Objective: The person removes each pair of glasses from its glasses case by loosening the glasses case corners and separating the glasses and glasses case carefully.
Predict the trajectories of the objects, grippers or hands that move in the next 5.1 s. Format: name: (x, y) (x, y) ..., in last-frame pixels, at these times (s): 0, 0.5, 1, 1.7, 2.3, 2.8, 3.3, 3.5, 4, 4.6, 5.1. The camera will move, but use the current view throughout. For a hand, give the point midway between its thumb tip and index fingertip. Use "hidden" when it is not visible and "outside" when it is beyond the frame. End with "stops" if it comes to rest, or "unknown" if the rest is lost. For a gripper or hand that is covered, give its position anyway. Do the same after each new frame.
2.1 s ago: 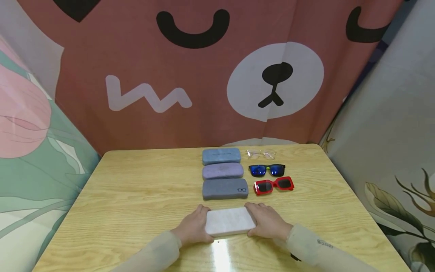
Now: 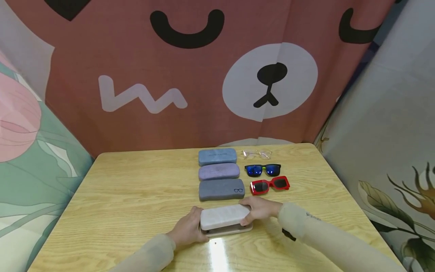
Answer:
right hand: (241, 214) (241, 213) (240, 209) (240, 200) (242, 206) (232, 218) (228, 221) (227, 222) stops

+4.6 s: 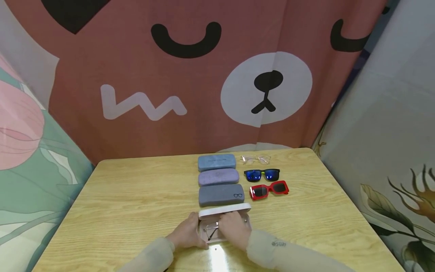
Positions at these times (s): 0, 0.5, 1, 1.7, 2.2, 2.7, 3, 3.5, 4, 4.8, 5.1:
thin metal glasses with black temple tips: (223, 227) (223, 228) (223, 228) (227, 233) (240, 229) (250, 228) (256, 226) (264, 225) (273, 223) (278, 217) (276, 215)
right hand: (227, 228) (228, 229) (228, 229) (238, 229) (249, 227) (259, 224) (265, 224) (272, 222) (281, 219) (287, 213) (285, 211)

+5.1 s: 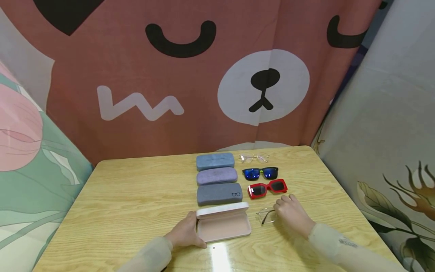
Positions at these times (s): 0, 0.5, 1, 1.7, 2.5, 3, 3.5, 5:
right hand: (283, 210) (279, 207) (279, 207) (277, 213) (278, 214) (278, 212) (277, 210) (246, 203)

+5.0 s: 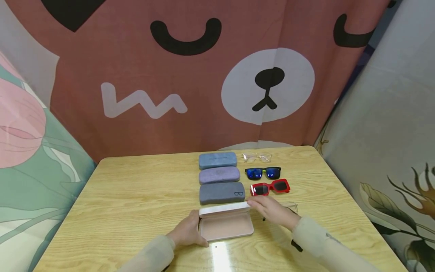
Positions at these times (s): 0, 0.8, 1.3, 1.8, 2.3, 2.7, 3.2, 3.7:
right hand: (249, 202) (240, 212) (241, 219) (242, 227) (242, 229) (241, 227) (241, 218) (240, 216)

